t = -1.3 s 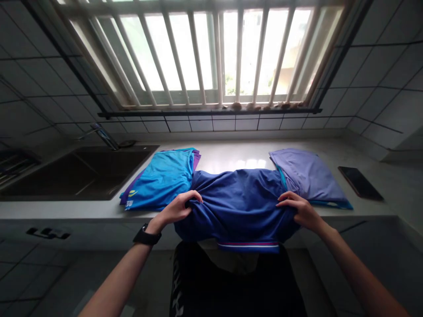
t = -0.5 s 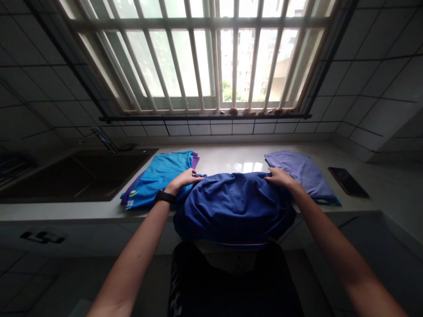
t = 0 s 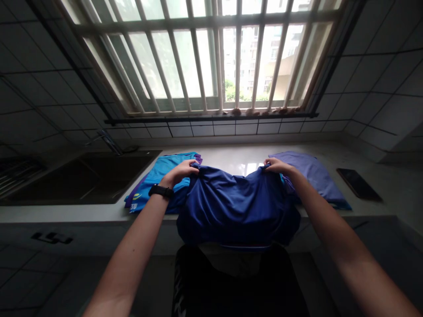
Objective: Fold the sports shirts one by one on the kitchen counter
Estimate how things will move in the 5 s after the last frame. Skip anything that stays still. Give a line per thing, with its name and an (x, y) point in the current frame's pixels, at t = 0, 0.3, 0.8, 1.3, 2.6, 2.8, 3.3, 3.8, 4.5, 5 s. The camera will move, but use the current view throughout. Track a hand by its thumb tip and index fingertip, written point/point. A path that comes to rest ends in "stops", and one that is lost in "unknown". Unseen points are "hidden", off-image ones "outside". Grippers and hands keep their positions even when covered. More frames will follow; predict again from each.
navy blue polo shirt: (237, 208) (237, 196) (236, 195) (235, 188) (237, 187) (236, 187) (234, 186) stops
left hand: (200, 173)/(199, 168) (200, 162)/(195, 154) (216, 191)/(213, 186) (213, 178)/(215, 174) (202, 181)/(201, 178) (199, 173)/(199, 173) (220, 196)/(223, 185) (215, 174)/(214, 170) (206, 173)/(205, 166) (219, 221)/(219, 197)
right hand: (263, 171)/(263, 168) (264, 159)/(264, 151) (252, 186)/(253, 179) (255, 167)/(250, 165) (274, 177)/(268, 173) (271, 171)/(267, 170) (248, 192)/(242, 180) (251, 168)/(251, 165) (244, 169)/(244, 161) (249, 169)/(250, 163)

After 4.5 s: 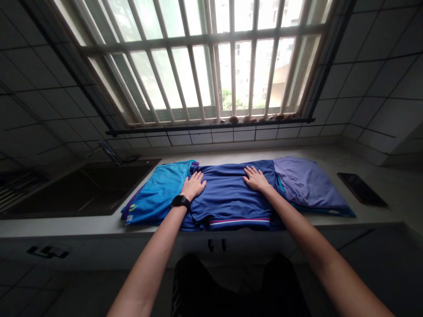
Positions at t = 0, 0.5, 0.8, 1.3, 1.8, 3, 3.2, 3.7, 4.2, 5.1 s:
navy blue polo shirt: (233, 194) (232, 196) (231, 195) (232, 196) (227, 199) (234, 203) (234, 201) (234, 199) (237, 198) (238, 200)
left hand: (204, 181)/(204, 173) (218, 231)/(218, 206) (192, 207)/(176, 205) (190, 206)/(191, 207) unknown
right hand: (243, 176)/(243, 168) (249, 175)/(249, 169) (226, 178)/(223, 171) (241, 167)/(242, 165) (248, 173)/(251, 176) (240, 165)/(235, 160) (246, 164)/(244, 158) (243, 159)/(242, 157) (243, 230)/(235, 223) (230, 241)/(221, 237)

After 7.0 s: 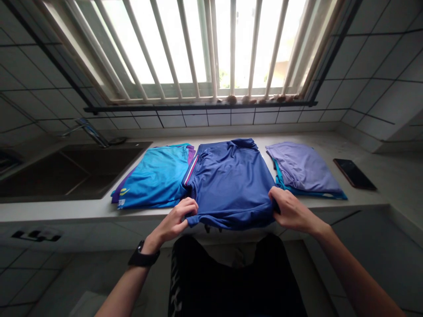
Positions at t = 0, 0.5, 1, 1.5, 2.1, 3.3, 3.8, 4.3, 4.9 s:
navy blue polo shirt: (231, 185) (231, 183) (234, 182) (233, 183) (233, 182) (232, 186) (231, 192) stops
left hand: (194, 217)/(193, 221) (226, 213)/(229, 209) (203, 201)/(210, 200) (189, 187)/(196, 187) (192, 199)/(198, 209) (200, 170)/(200, 171) (205, 155)/(203, 156) (198, 148)/(199, 144) (205, 162)/(205, 162)
right hand: (276, 207)/(272, 205) (267, 192)/(270, 197) (279, 190)/(274, 185) (285, 187)/(267, 185) (266, 200)/(272, 203) (246, 160)/(243, 157) (244, 151)/(244, 152) (247, 150)/(243, 144) (244, 150)/(243, 152)

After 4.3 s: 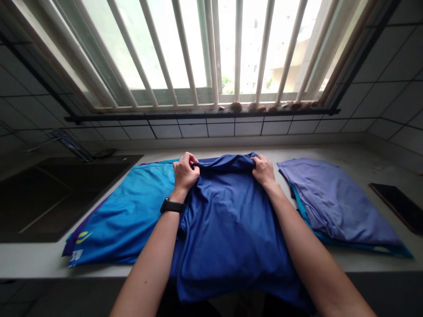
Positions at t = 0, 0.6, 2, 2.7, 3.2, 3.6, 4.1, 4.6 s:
navy blue polo shirt: (233, 227) (233, 229) (233, 225) (235, 223) (236, 222) (234, 217) (240, 219) (239, 218)
left hand: (194, 167)/(196, 162) (203, 184)/(202, 184) (197, 168)/(200, 165) (208, 177)/(210, 174) (226, 201)/(222, 180) (222, 187)/(216, 174) (221, 185)/(216, 173) (197, 277)/(209, 247)
right hand: (255, 167)/(250, 159) (252, 168)/(251, 169) (258, 164)/(253, 162) (244, 170)/(247, 158) (238, 170)/(239, 162) (243, 163)/(248, 156) (267, 219)/(257, 206) (320, 282)/(285, 252)

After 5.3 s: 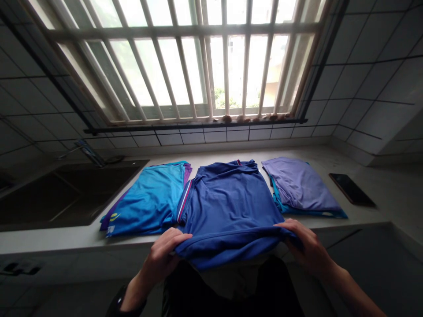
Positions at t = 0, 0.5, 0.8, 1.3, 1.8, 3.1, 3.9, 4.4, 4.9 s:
navy blue polo shirt: (230, 211) (230, 185) (228, 186) (229, 184) (228, 185) (226, 207) (227, 207) (228, 207) (195, 205)
left hand: (181, 244)/(192, 238) (202, 167)/(197, 159) (207, 189)/(205, 183) (204, 177)/(206, 176) (214, 186)/(214, 178) unknown
right hand: (284, 235)/(274, 229) (255, 162)/(255, 152) (242, 183)/(240, 176) (245, 180)/(246, 173) (246, 180)/(246, 173) (239, 189)/(243, 195) (226, 177)/(225, 176) (229, 176)/(228, 179) unknown

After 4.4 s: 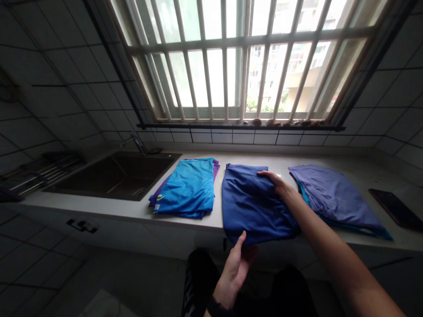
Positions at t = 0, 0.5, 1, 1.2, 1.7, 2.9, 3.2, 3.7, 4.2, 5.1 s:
navy blue polo shirt: (254, 204) (230, 195) (186, 191) stops
left hand: (244, 230)/(247, 238) (210, 220)/(210, 208) (168, 210)/(166, 213) (170, 208)/(165, 206) (173, 209)/(160, 204) (202, 180)/(199, 174) (202, 180)/(199, 174) (203, 180)/(200, 174) (204, 178)/(201, 176) (208, 173)/(203, 169)

